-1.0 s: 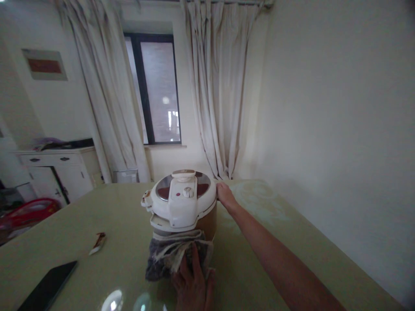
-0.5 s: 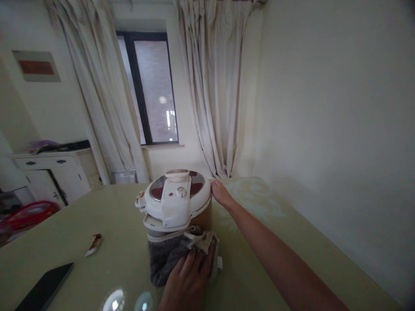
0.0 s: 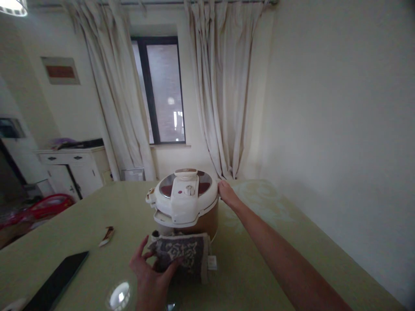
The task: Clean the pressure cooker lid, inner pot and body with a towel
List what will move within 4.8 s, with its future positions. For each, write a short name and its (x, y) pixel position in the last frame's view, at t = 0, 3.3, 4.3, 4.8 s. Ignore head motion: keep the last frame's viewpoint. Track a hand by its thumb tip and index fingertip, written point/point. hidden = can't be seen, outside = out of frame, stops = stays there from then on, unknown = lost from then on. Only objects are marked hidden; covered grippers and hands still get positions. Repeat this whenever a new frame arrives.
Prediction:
gray patterned towel: (182, 255) hidden (186, 244) (181, 241)
right hand: (219, 182)/(215, 187) (217, 182)/(216, 183) (174, 178)/(183, 171) (175, 177)/(181, 172)

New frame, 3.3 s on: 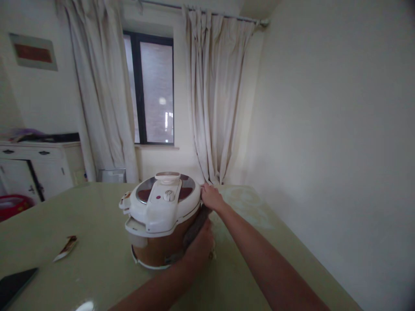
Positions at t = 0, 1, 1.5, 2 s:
right hand: (202, 187)/(201, 188) (155, 181)/(166, 175) (156, 180)/(163, 175) (202, 183)/(197, 185)

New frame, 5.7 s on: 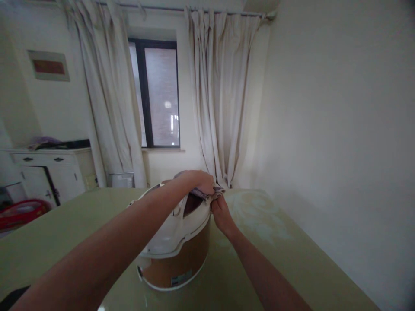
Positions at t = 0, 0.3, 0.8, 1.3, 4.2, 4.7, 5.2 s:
gray patterned towel: hidden (202, 190) (204, 190) (205, 209) (206, 188) (140, 197) (146, 190)
right hand: (212, 197)/(207, 188) (213, 199)/(208, 191) (225, 235)/(221, 226) (226, 236)/(223, 231) (193, 183)/(194, 185) (133, 209)/(132, 208) (132, 204)/(137, 194)

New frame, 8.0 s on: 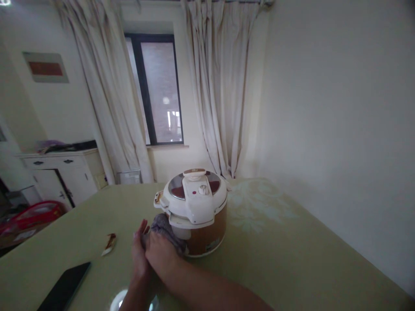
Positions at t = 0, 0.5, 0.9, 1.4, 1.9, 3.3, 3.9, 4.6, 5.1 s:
gray patterned towel: (166, 233) (221, 231) (232, 206) (220, 179) (223, 192) (216, 174) stops
left hand: (137, 229)/(145, 220) (182, 236)/(170, 228) (194, 230)/(177, 226) (193, 232)/(176, 227) (185, 232)/(171, 229) (187, 238)/(174, 231) (185, 234)/(176, 229) (187, 234)/(171, 224) (186, 233)/(173, 225)
right hand: (148, 245)/(146, 245) (224, 245)/(212, 236) (229, 207)/(231, 196) (213, 175)/(211, 174) (217, 189)/(212, 178) (208, 172)/(206, 170) stops

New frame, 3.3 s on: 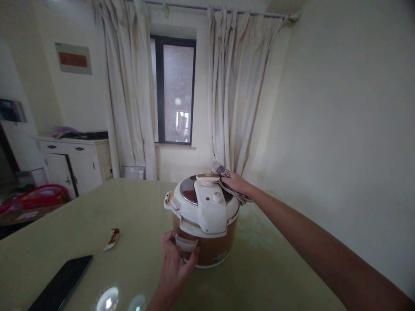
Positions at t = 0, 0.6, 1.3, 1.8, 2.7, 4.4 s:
translucent plastic condensation cup: (186, 245) (186, 239) (188, 238) (188, 239) (186, 239) (105, 255)
left hand: (194, 246)/(180, 236) (193, 241)/(183, 235) (196, 242)/(180, 229) (195, 241)/(182, 230) (192, 240)/(179, 226) (147, 232)/(143, 223)

